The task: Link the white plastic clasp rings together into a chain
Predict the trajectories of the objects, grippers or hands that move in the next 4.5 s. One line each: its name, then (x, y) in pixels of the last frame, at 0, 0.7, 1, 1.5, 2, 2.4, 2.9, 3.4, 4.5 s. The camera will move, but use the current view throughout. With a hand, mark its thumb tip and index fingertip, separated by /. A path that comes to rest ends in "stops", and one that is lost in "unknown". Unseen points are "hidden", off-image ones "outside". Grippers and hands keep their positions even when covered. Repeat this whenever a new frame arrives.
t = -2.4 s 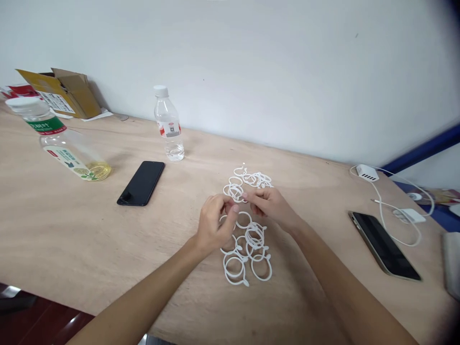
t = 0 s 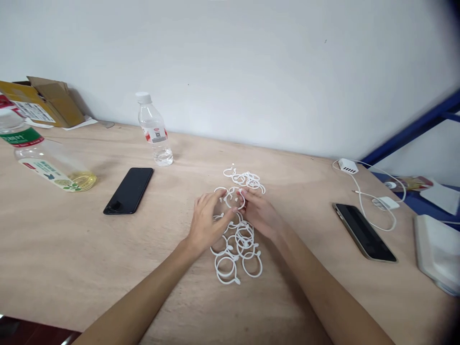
white plastic clasp ring: (236, 199) (230, 209) (231, 211) (224, 216) hidden hidden hidden hidden hidden
white plastic clasp ring: (238, 191) (238, 191) (238, 191) (238, 191) (238, 191) (231, 215) (231, 217) hidden hidden
left hand: (234, 209)/(229, 193) (235, 214)/(234, 200) (237, 216)/(236, 200) (231, 212)/(226, 223) (231, 215)/(238, 203) (232, 209)/(235, 204) (233, 211)/(226, 222) (226, 206)/(230, 206) (230, 207)/(230, 207)
right hand: (240, 190)/(239, 195) (236, 198)/(233, 203) (238, 200)/(234, 204) (233, 206)/(230, 214) (237, 198)/(239, 196) (240, 220)/(236, 210) (237, 216)/(235, 223) (222, 201)/(226, 200) (252, 197)/(251, 196)

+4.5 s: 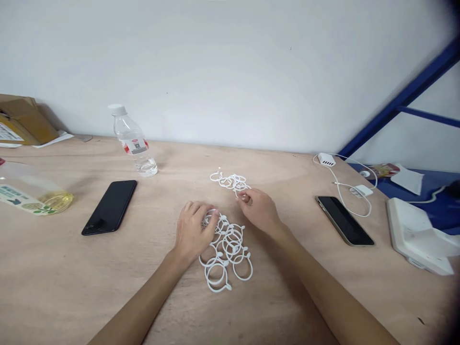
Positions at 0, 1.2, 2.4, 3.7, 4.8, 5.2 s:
white plastic clasp ring: (241, 193) (215, 222) hidden hidden hidden hidden
white plastic clasp ring: hidden (245, 193) (227, 206) (217, 222) hidden hidden
white plastic clasp ring: hidden hidden hidden (223, 183) (217, 204) (219, 211)
left hand: (216, 212)/(216, 212) (223, 222)/(220, 223) (217, 215)/(224, 214) (224, 219)/(221, 220) (214, 213)/(219, 217) (217, 219)/(219, 226)
right hand: (238, 200)/(237, 198) (219, 211)/(214, 213) (237, 202)/(238, 207) (226, 205)/(222, 215) (226, 208)/(223, 214) (214, 210)/(214, 203)

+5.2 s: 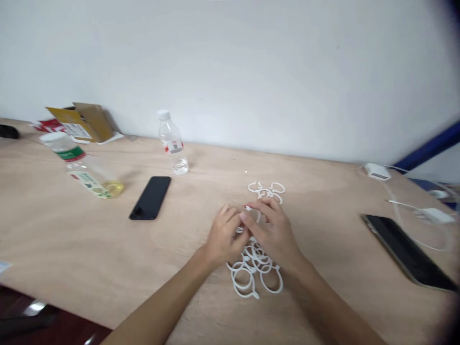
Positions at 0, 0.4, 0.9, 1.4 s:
white plastic clasp ring: (251, 215) (247, 222) (243, 224) hidden
left hand: (248, 222)/(249, 229) (251, 223)/(251, 222) (249, 221)/(241, 232) (255, 229)/(255, 212)
right hand: (245, 213)/(245, 206) (251, 210)/(240, 211) (248, 214)/(236, 218) (271, 203)/(266, 202)

